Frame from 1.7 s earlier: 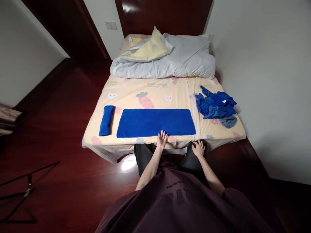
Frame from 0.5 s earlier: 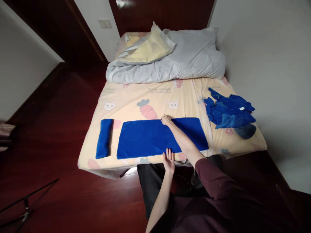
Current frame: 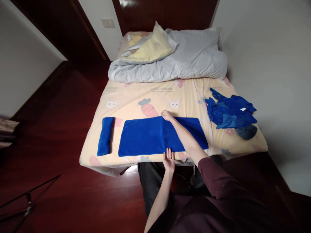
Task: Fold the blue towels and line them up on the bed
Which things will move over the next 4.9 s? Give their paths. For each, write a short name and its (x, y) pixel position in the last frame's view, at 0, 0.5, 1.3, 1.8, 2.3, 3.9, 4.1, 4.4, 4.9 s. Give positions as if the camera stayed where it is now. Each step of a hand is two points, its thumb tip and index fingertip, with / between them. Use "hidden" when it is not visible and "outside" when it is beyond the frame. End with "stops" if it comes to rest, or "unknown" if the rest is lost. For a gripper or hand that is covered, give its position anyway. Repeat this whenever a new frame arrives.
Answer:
blue towel: (163, 135) (162, 136) (187, 139) (206, 169) (193, 185) (176, 137) (176, 138) (177, 143) (175, 140)
left hand: (165, 153)/(165, 148) (163, 156)/(165, 153) (132, 113)/(130, 118) (150, 155)/(144, 148) (152, 155)/(147, 153) (160, 156)/(158, 159) (162, 157)/(158, 160) (163, 163)/(158, 166) (162, 141)/(157, 146)
right hand: (162, 116)/(161, 116) (163, 111)/(162, 111) (236, 111)/(231, 102) (277, 161)/(270, 144) (242, 163)/(238, 149) (193, 152)/(195, 150) (193, 154)/(197, 152) (195, 158)/(198, 154) (190, 140)/(194, 138)

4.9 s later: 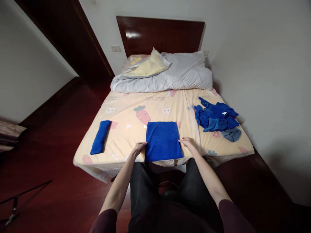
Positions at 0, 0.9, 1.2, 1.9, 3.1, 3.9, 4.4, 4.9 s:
left hand: (151, 141)/(146, 145) (148, 122)/(146, 124) (148, 123)/(148, 123) (155, 123)/(154, 120) (146, 163)/(146, 154) (146, 157)/(148, 155) (146, 150)/(145, 149) (145, 151)/(145, 154)
right hand: (177, 140)/(182, 139) (173, 122)/(177, 122) (174, 122)/(176, 121) (164, 123)/(164, 119) (182, 153)/(181, 148) (182, 154)/(179, 151) (179, 148)/(179, 148) (179, 148)/(181, 152)

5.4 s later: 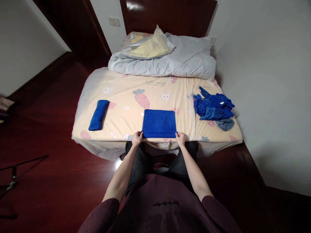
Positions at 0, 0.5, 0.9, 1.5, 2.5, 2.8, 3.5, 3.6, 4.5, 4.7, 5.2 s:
left hand: (143, 132)/(143, 135) (143, 132)/(142, 134) (142, 132)/(141, 129) (146, 139)/(150, 132) (143, 134)/(141, 137) (142, 133)/(142, 136) (142, 135)/(141, 135) (142, 135)/(141, 135) (142, 135)/(141, 135) (142, 135)/(141, 133) (144, 140)/(148, 132)
right hand: (176, 133)/(176, 135) (176, 133)/(175, 135) (177, 133)/(176, 131) (173, 137)/(169, 132) (175, 132)/(178, 135) (175, 131)/(178, 135) (175, 133)/(176, 135) (175, 133)/(176, 135) (175, 133)/(175, 132) (176, 134)/(174, 131) (176, 137)/(171, 133)

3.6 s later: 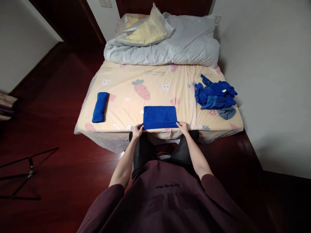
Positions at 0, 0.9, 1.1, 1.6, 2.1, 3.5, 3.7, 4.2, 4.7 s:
left hand: (144, 126)/(143, 126) (144, 125)/(143, 126) (144, 126)/(143, 124) (146, 130)/(150, 123) (145, 130)/(150, 122) (145, 125)/(145, 124) stops

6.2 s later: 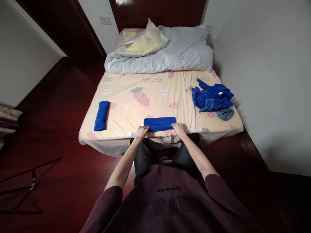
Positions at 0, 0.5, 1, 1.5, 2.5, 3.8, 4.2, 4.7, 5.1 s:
blue towel: (160, 124) (160, 127) (160, 129) (160, 128) (160, 126) (126, 113) (114, 113) stops
left hand: (146, 131)/(151, 128) (146, 130)/(145, 128) (144, 127)/(143, 128) (143, 126)/(143, 127) (148, 124)/(147, 128) (130, 127)/(124, 120) (116, 122)/(113, 118) (117, 126)/(113, 121) (117, 126)/(112, 120)
right hand: (174, 129)/(169, 125) (173, 127)/(174, 126) (175, 126)/(175, 128) (175, 126)/(176, 126) (170, 131)/(166, 127) (104, 106)/(116, 100) (93, 112)/(95, 101) (94, 112)/(96, 102) (92, 114)/(95, 102)

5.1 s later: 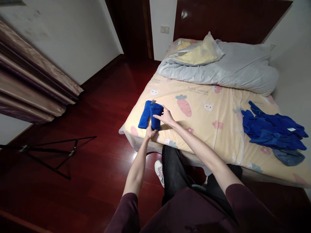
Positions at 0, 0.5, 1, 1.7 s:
left hand: (157, 129)/(155, 122) (159, 131)/(148, 121) (168, 149)/(169, 147) (180, 167)/(181, 167)
right hand: (152, 116)/(156, 105) (155, 123)/(167, 103) (181, 150)/(181, 142) (269, 153)/(265, 148)

